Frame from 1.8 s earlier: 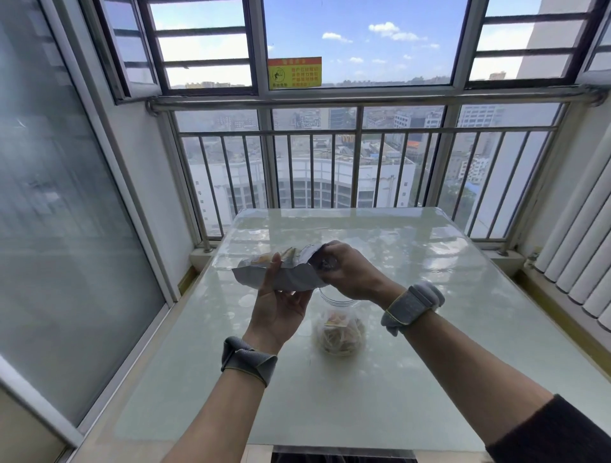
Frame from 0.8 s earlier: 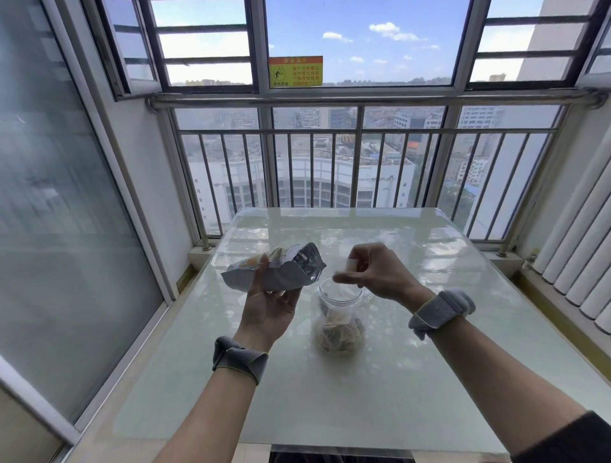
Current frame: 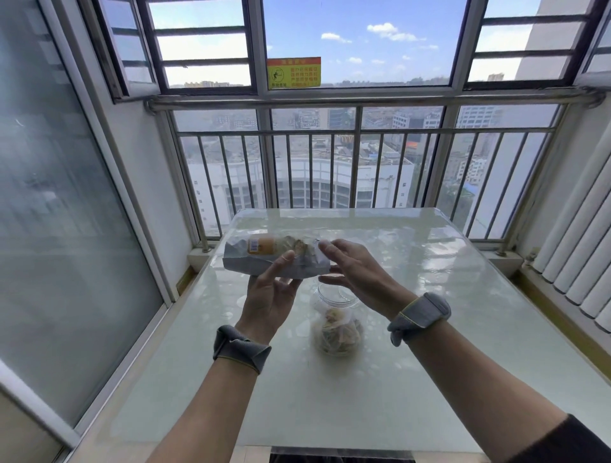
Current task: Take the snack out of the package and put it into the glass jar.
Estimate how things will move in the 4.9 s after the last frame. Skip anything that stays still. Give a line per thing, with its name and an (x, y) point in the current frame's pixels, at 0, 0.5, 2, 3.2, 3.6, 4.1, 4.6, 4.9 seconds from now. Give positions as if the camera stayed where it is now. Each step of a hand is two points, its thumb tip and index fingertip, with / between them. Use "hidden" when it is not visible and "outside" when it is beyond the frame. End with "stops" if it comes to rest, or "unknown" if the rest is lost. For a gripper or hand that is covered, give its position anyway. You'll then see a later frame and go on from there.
silver and orange snack pouch: (276, 256) (285, 252) (269, 268) (279, 248) (281, 258) (273, 258) (283, 256) (285, 259)
small white snack sachet: hidden hidden hidden hidden (333, 282) (335, 296) hidden hidden
left hand: (298, 256)/(286, 234) (282, 252)/(275, 240) (267, 266)/(275, 261) (286, 243)/(286, 233) (292, 260)/(294, 247) (278, 257)/(282, 250) (294, 263)/(293, 244) (292, 259)/(293, 245)
right hand: (321, 247)/(314, 253) (340, 254)/(325, 254) (344, 277)/(344, 264) (329, 268)/(323, 251) (322, 275)/(319, 269) (333, 268)/(335, 254) (326, 280)/(316, 271) (327, 264)/(323, 262)

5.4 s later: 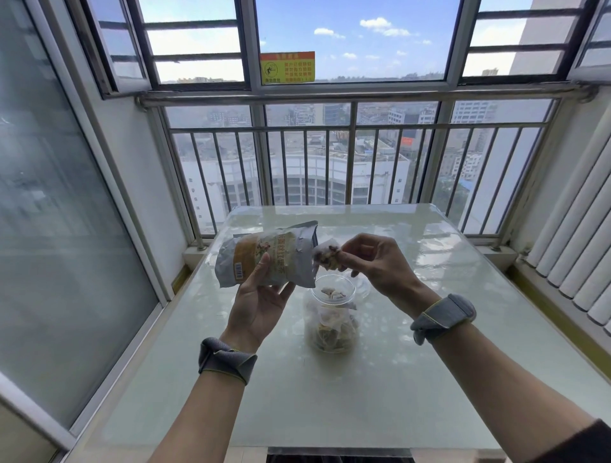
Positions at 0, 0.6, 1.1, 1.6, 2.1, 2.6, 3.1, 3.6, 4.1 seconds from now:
silver and orange snack pouch: (268, 257) (263, 257) (282, 234) (280, 228) (281, 236) (281, 242) (268, 249) (263, 251) (278, 236)
small white snack sachet: (327, 255) (332, 293) hidden hidden hidden hidden hidden hidden hidden
small white snack sachet: hidden hidden hidden hidden hidden (339, 253) (334, 255) (344, 265) hidden
left hand: (269, 258)/(272, 246) (266, 259)/(268, 246) (300, 251)/(292, 225) (290, 229)/(289, 216) (288, 235)/(289, 226) (286, 239)/(291, 232) (270, 246)/(276, 240) (265, 247)/(268, 239) (299, 249)/(289, 228)
right hand: (339, 258)/(341, 255) (334, 283)/(331, 286) (337, 230)/(320, 237) (329, 254)/(316, 255) (322, 265)/(324, 248) (321, 264)/(318, 247) (329, 259)/(329, 257) (333, 276)/(331, 262) (334, 238)/(319, 246)

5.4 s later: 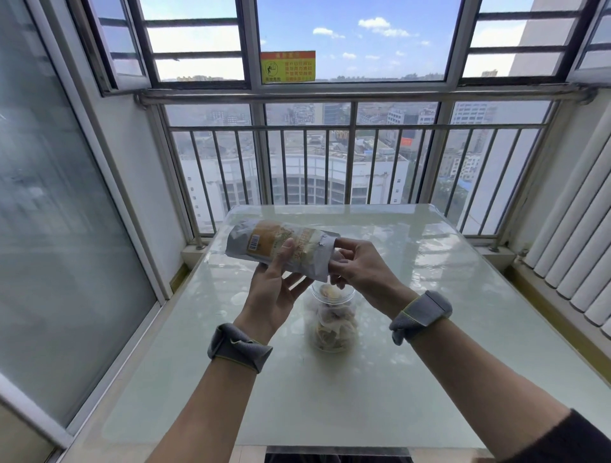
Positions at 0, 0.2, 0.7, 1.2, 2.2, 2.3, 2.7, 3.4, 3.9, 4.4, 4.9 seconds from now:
silver and orange snack pouch: (282, 247) (285, 251) (262, 253) (264, 252) (260, 253) (264, 253) (266, 251) (310, 218) (272, 238) (265, 242) (260, 247)
small white snack sachet: (337, 256) (339, 259) (329, 283) (331, 290) hidden hidden hidden hidden hidden hidden hidden
small white snack sachet: hidden hidden hidden hidden hidden hidden hidden hidden (335, 260) (341, 257) (333, 282)
left hand: (292, 246)/(289, 239) (293, 249)/(292, 242) (269, 251)/(271, 244) (271, 252)/(274, 244) (268, 252)/(271, 244) (269, 251)/(272, 244) (271, 250)/(274, 242) (325, 236)/(300, 209) (283, 237)/(275, 228) (274, 243)/(273, 235) (267, 246)/(268, 241)
right hand: (324, 266)/(317, 254) (326, 266)/(319, 263) (335, 276)/(339, 277) (335, 281)/(332, 274) (317, 330)/(339, 315) (316, 330)/(333, 314) (312, 320)/(336, 312) (345, 238)/(321, 245) (327, 256)/(320, 250) (327, 259)/(325, 257) (331, 289)/(323, 269)

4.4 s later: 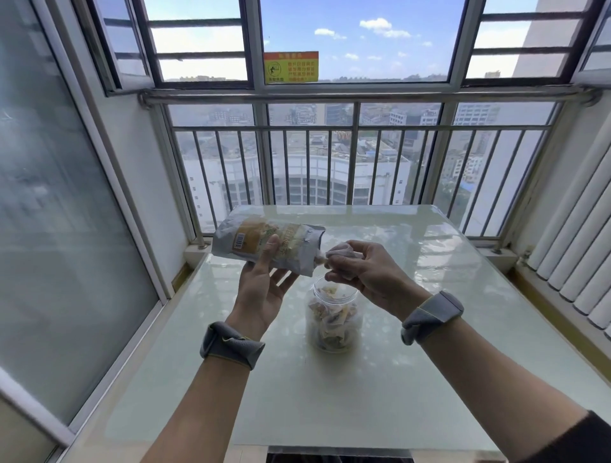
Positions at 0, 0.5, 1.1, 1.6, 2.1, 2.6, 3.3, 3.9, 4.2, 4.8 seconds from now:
silver and orange snack pouch: (268, 242) (263, 247) (263, 247) (301, 214) (271, 226) (279, 261) (283, 252) (309, 251) (318, 256) (326, 271)
small white snack sachet: (344, 258) (335, 283) (327, 294) hidden hidden hidden hidden hidden hidden hidden
small white snack sachet: (320, 259) (313, 255) (314, 257) (321, 258) (329, 260) (334, 289) hidden hidden hidden hidden
left hand: (278, 243)/(276, 235) (270, 246)/(271, 241) (269, 245)/(269, 238) (323, 233)/(302, 207) (299, 226)/(288, 218) (260, 243)/(283, 246) (265, 243)/(288, 246) (278, 239)/(272, 238) (278, 257)/(267, 256) (285, 285)/(283, 271)
right hand: (330, 260)/(328, 258) (334, 290)/(326, 270) (326, 281)/(341, 297) (342, 233)/(319, 243) (326, 257)/(314, 255) (330, 279)/(332, 279) (327, 245)/(327, 252) (335, 253)/(342, 240) (349, 252)/(349, 248) (367, 266)/(366, 263)

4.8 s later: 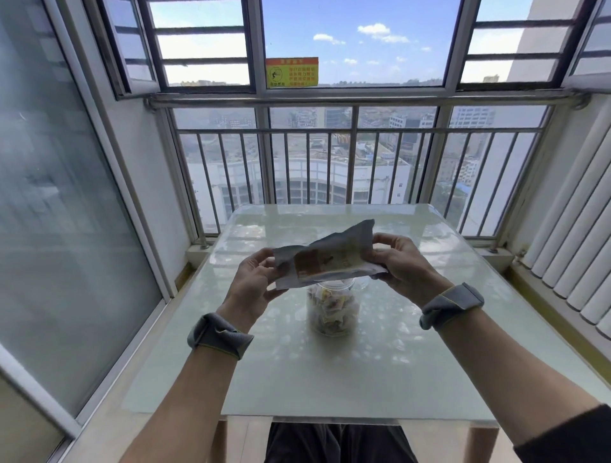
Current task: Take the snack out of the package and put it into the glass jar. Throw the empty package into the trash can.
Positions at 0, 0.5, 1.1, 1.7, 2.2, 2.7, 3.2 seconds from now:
silver and orange snack pouch: (325, 258) (377, 270) (528, 334) outside outside outside outside
left hand: (288, 271)/(286, 258) (338, 269)/(334, 264) (449, 300)/(452, 311) (594, 396)/(585, 379) outside/(603, 395) outside/(597, 395) outside/(605, 396)
right hand: (363, 254)/(361, 251) (413, 259)/(409, 255) (546, 314)/(545, 314) outside outside outside outside

